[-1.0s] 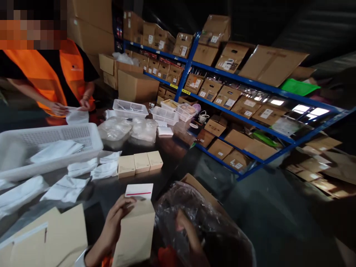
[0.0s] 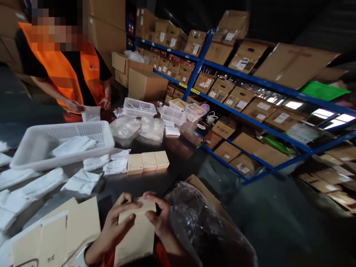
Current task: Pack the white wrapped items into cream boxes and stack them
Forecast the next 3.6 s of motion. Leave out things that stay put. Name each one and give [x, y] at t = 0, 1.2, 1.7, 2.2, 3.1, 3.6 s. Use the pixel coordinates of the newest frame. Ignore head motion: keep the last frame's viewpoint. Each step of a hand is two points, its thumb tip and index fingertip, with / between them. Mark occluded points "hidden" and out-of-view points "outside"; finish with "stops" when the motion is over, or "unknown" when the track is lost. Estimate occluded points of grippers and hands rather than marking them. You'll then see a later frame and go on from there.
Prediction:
cream box: [135, 233] hidden [66, 205] [85, 207] [104, 259] outside
white wrapped item: [82, 182] hidden [109, 190] [115, 184] hidden hidden

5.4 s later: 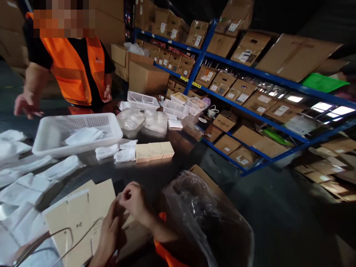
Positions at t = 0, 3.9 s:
cream box: [132, 231] [143, 148]
left hand: [120, 212]/[120, 198] [95, 219]/[101, 186]
right hand: [117, 194]/[120, 196] [125, 194]/[117, 183]

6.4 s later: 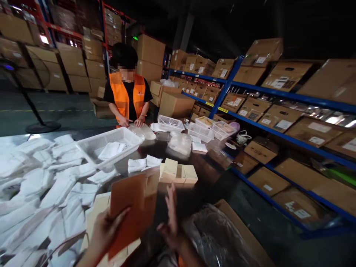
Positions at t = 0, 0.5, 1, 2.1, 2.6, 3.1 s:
cream box: [133, 210] [151, 234] [157, 244] [161, 239] [156, 233] [143, 244]
right hand: [160, 221]/[170, 187] [161, 202]/[159, 197] [152, 203]/[144, 202] [184, 194]/[179, 195] [183, 204]/[181, 193] unknown

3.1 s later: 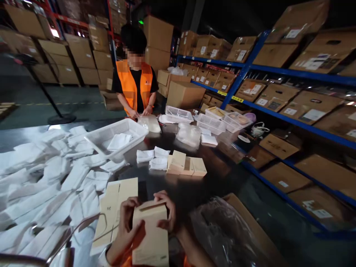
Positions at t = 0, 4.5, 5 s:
left hand: [140, 215]/[137, 208] [136, 205]/[138, 212] [135, 220]/[138, 217]

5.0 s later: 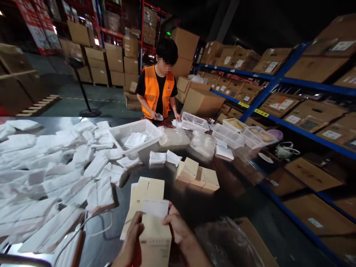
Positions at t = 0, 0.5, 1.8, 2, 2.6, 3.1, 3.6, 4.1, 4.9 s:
cream box: [155, 237] [156, 235] [152, 243] [155, 247] [150, 257] [155, 255] [207, 174] [204, 171] [204, 171]
cream box: [153, 190] [153, 190] [153, 190] [153, 190] [153, 190] [153, 190] [153, 190] [144, 191] [103, 213]
right hand: [164, 222]/[163, 203] [160, 216]/[164, 199] [204, 209]/[207, 208] [163, 215]/[167, 194] [156, 242]/[152, 235] [158, 239]/[154, 241] [211, 176]/[210, 176] [189, 172]/[191, 171] [150, 200]/[158, 179]

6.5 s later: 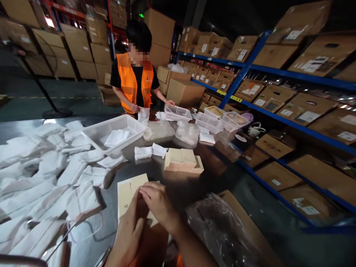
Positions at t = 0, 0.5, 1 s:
cream box: [153, 239] [164, 222] [161, 223]
left hand: [142, 211]/[139, 191] [139, 202]/[139, 188] [142, 202]/[144, 207]
right hand: [141, 189]/[136, 193] [164, 181]/[161, 181] [187, 195]/[186, 185]

